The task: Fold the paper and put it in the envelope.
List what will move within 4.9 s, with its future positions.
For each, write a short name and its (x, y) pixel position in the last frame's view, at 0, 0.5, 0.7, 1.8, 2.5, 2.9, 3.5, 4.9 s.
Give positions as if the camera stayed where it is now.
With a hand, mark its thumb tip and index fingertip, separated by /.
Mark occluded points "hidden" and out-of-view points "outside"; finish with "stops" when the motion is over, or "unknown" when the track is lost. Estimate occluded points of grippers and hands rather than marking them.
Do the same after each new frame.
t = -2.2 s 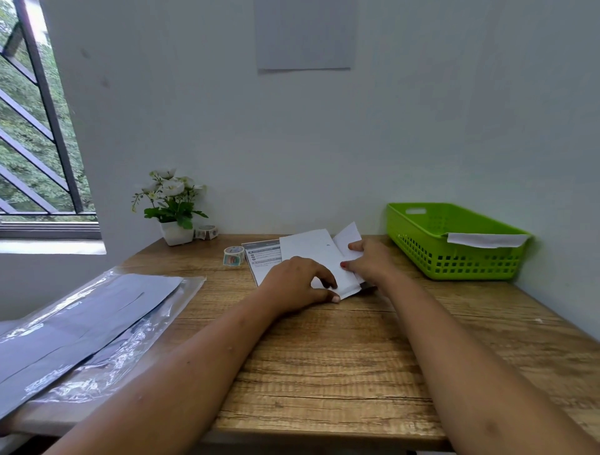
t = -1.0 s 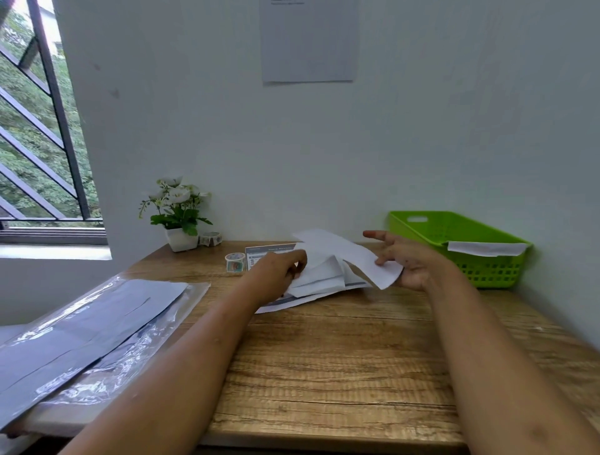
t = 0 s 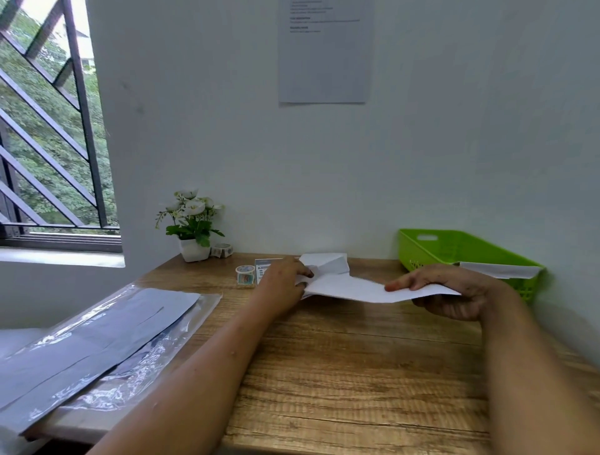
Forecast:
white envelope: (324, 265) (338, 267) (338, 269) (332, 269) (336, 274) (337, 281) (321, 277) (327, 259)
left hand: (306, 283)/(312, 272) (329, 294)/(341, 284) (331, 294)/(342, 282) (327, 291)/(338, 275) (346, 304)/(350, 285) (326, 299)/(326, 295) (315, 276)/(317, 271) (319, 257)/(321, 256)
right hand: (410, 292)/(391, 292) (392, 289)/(376, 286) (368, 286)/(364, 284) (340, 286)/(346, 282) (344, 282)/(349, 274) (342, 302)/(346, 302) (327, 280)/(320, 277) (339, 264)/(336, 264)

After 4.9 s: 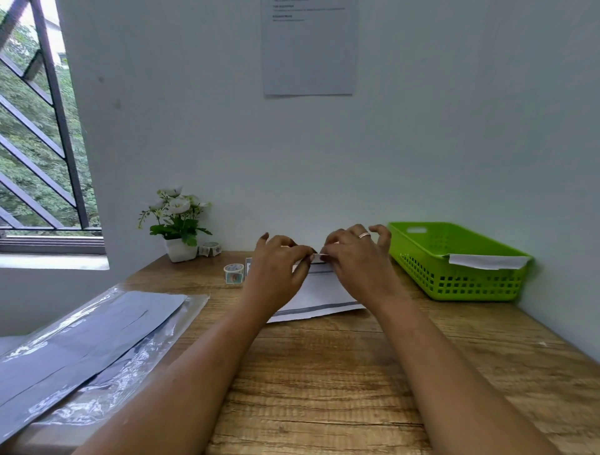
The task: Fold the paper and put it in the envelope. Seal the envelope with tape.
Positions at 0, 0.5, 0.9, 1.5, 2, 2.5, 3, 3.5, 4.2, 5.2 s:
white envelope: (317, 255) (316, 255) (335, 247) (322, 248) (320, 227) (303, 292) (297, 302) stops
patterned tape roll: (233, 274) (233, 274) (233, 274) (233, 274) (233, 274) (233, 274) (233, 274) (232, 274) (315, 261) hidden
left hand: (308, 253)/(310, 253) (292, 249)/(288, 258) (294, 244)/(289, 228) (291, 242)/(300, 233) (258, 235)/(266, 228) (242, 297)/(234, 292) (210, 270)/(213, 260) (230, 268)/(233, 263) (320, 270)/(321, 256) (220, 275)/(217, 268)
right hand: (329, 260)/(325, 260) (337, 251)/(333, 253) (352, 251)/(347, 251) (349, 230)/(341, 225) (385, 226)/(391, 217) (361, 288)/(363, 282) (359, 289)/(367, 281) (344, 273)/(344, 269) (325, 252)/(326, 251) (359, 264)/(350, 264)

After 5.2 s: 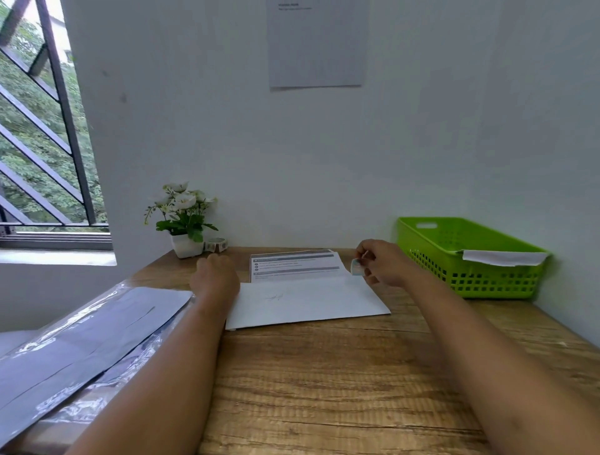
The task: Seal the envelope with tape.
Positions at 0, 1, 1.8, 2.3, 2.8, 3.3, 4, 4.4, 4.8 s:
small piece of patterned tape: (357, 267) (347, 282) stops
left hand: (227, 272)/(223, 265) (347, 296)/(338, 276) stops
right hand: (368, 261)/(359, 261) (351, 277)/(344, 277) (346, 281)/(341, 272) (350, 279)/(346, 273) (364, 282)/(343, 284) (369, 275)/(354, 274) (369, 284)/(351, 286) (374, 289)/(351, 279) (361, 290)/(353, 283)

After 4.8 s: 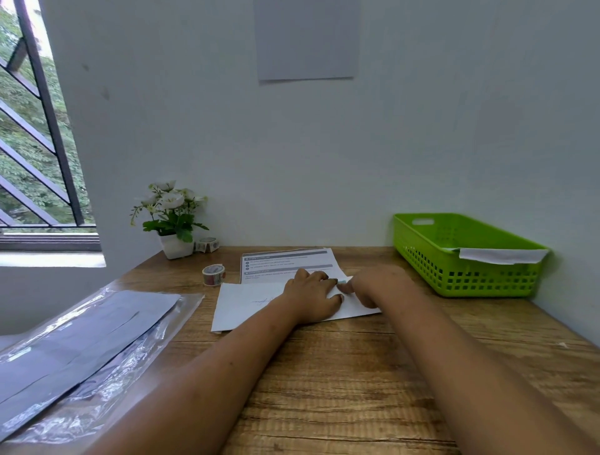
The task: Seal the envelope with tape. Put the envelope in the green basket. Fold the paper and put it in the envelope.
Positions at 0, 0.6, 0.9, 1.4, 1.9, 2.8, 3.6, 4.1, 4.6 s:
white envelope: (292, 302) (299, 300) (297, 298) (328, 214) (490, 228) hidden hidden hidden hidden
printed sheet with gray bands: (288, 265) (288, 265) (288, 265) (288, 265) (288, 265) (300, 282) (333, 309) (324, 292) (332, 297)
small piece of patterned tape: (342, 284) (342, 284) (343, 285) (349, 169) hidden hidden hidden hidden hidden
left hand: (341, 293)/(335, 276) (244, 292)/(221, 273) (229, 282)/(237, 268) (280, 248)/(281, 219) (465, 235)/(470, 230) (310, 268)/(291, 261) (318, 278)/(296, 249) (286, 243)/(275, 226) (284, 247)/(286, 251)
right hand: (355, 289)/(347, 282) (369, 284)/(370, 288) (362, 293)/(371, 288) (340, 230)/(350, 230) (514, 233)/(520, 227) (458, 197)/(450, 193) (363, 276)/(381, 257) (376, 256)/(371, 231) (366, 248)/(359, 242)

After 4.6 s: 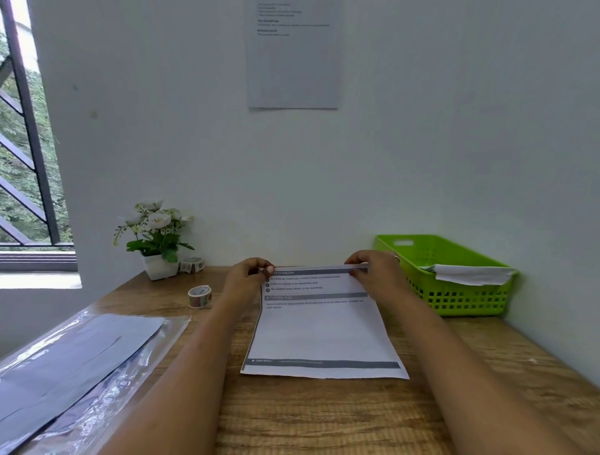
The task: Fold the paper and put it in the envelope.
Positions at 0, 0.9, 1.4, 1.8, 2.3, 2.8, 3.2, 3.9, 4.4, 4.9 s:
printed sheet with gray bands: (319, 319) (312, 316) (313, 304) (310, 299) (314, 302) (307, 276) (307, 285) (310, 276) (319, 270) (319, 273)
left hand: (272, 269)/(274, 272) (266, 254)/(267, 256) (266, 245)/(262, 243) (259, 264)/(263, 260) (269, 278)/(268, 272) (262, 276)/(266, 267) (248, 264)/(267, 275) (288, 267)/(288, 255) (299, 272)/(303, 265) (311, 269)/(316, 263)
right hand: (351, 269)/(344, 264) (350, 258)/(350, 270) (352, 254)/(348, 248) (354, 267)/(349, 253) (368, 270)/(349, 262) (352, 277)/(342, 265) (359, 283)/(342, 281) (340, 265)/(331, 264) (350, 262)/(340, 262) (328, 273)/(325, 268)

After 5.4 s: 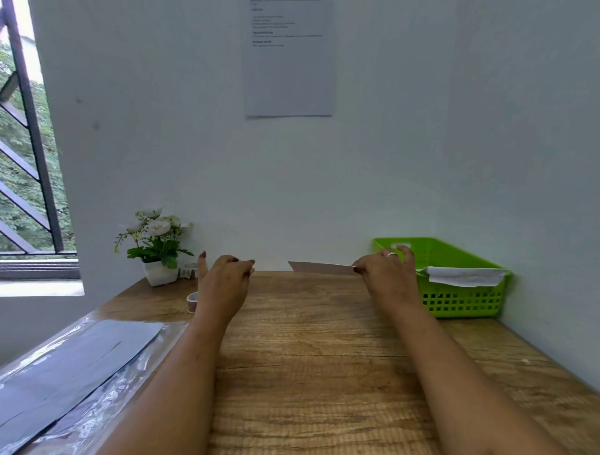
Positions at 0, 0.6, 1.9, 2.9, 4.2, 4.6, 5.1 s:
printed sheet with gray bands: (328, 268) (326, 267) (319, 322) stops
long white envelope: (67, 372) (67, 372) (67, 372) (51, 384) (302, 268) (268, 293) (269, 298)
left hand: (249, 265)/(254, 258) (282, 274)/(301, 268) (311, 317)/(302, 299) (109, 371)/(55, 355) (275, 280)/(271, 257) (260, 283)/(266, 278) (281, 325)/(278, 309)
right hand: (363, 265)/(353, 264) (359, 262)/(346, 254) (329, 314)/(330, 299) (102, 386)/(101, 364) (330, 255)/(333, 251) (289, 297)/(275, 297) (311, 318)/(316, 310)

